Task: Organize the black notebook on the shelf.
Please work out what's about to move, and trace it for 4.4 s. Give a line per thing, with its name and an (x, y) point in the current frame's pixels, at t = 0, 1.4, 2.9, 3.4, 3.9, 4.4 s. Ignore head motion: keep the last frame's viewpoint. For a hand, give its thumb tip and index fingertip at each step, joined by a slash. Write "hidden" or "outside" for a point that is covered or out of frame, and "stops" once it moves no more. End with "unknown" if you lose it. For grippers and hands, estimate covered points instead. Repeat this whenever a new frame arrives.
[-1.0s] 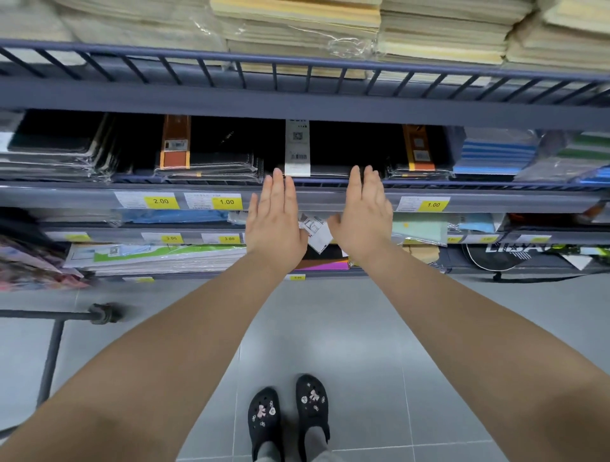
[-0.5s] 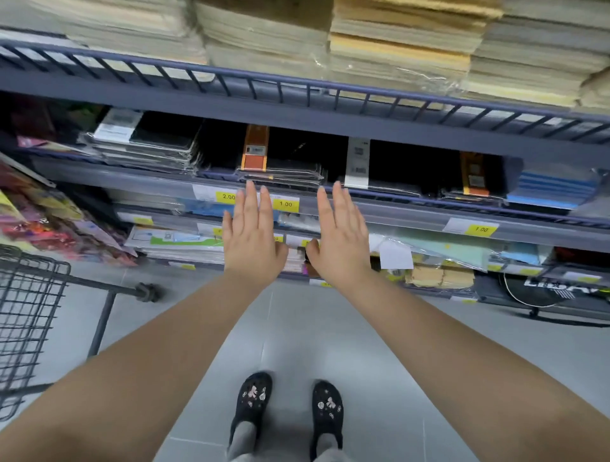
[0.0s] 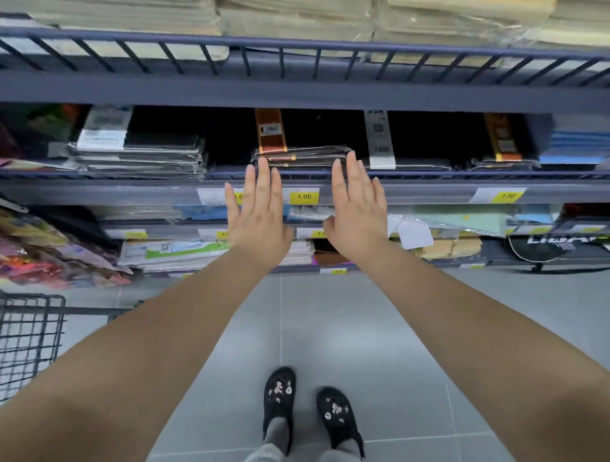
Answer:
stack of black notebooks with white barcode bands: (143, 142) (143, 142) (143, 142) (175, 139) (168, 135) (165, 133)
left hand: (289, 219)/(272, 167) (277, 159)/(254, 140) (131, 212)/(95, 191) (154, 222)/(124, 170) (131, 212)/(113, 163) (136, 209)/(125, 163)
right hand: (329, 213)/(340, 159) (337, 165)/(351, 141) (208, 215)/(233, 171) (182, 231)/(194, 183) (178, 208)/(193, 169) (175, 199)/(188, 158)

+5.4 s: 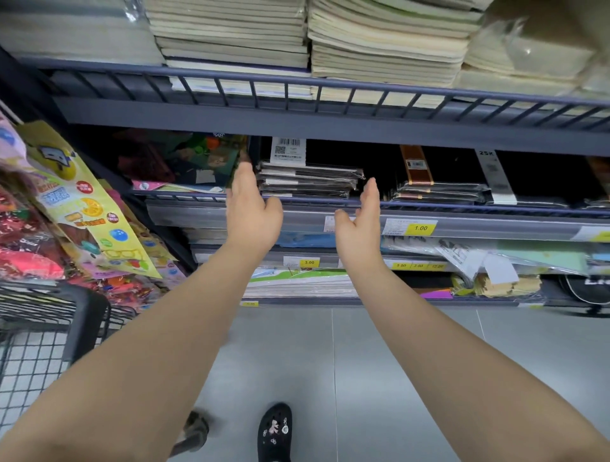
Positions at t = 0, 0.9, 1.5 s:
left hand: (269, 197)/(246, 161) (271, 217)/(248, 169) (284, 239)/(284, 183)
right hand: (342, 211)/(370, 178) (346, 214)/(348, 188) (337, 239)/(341, 187)

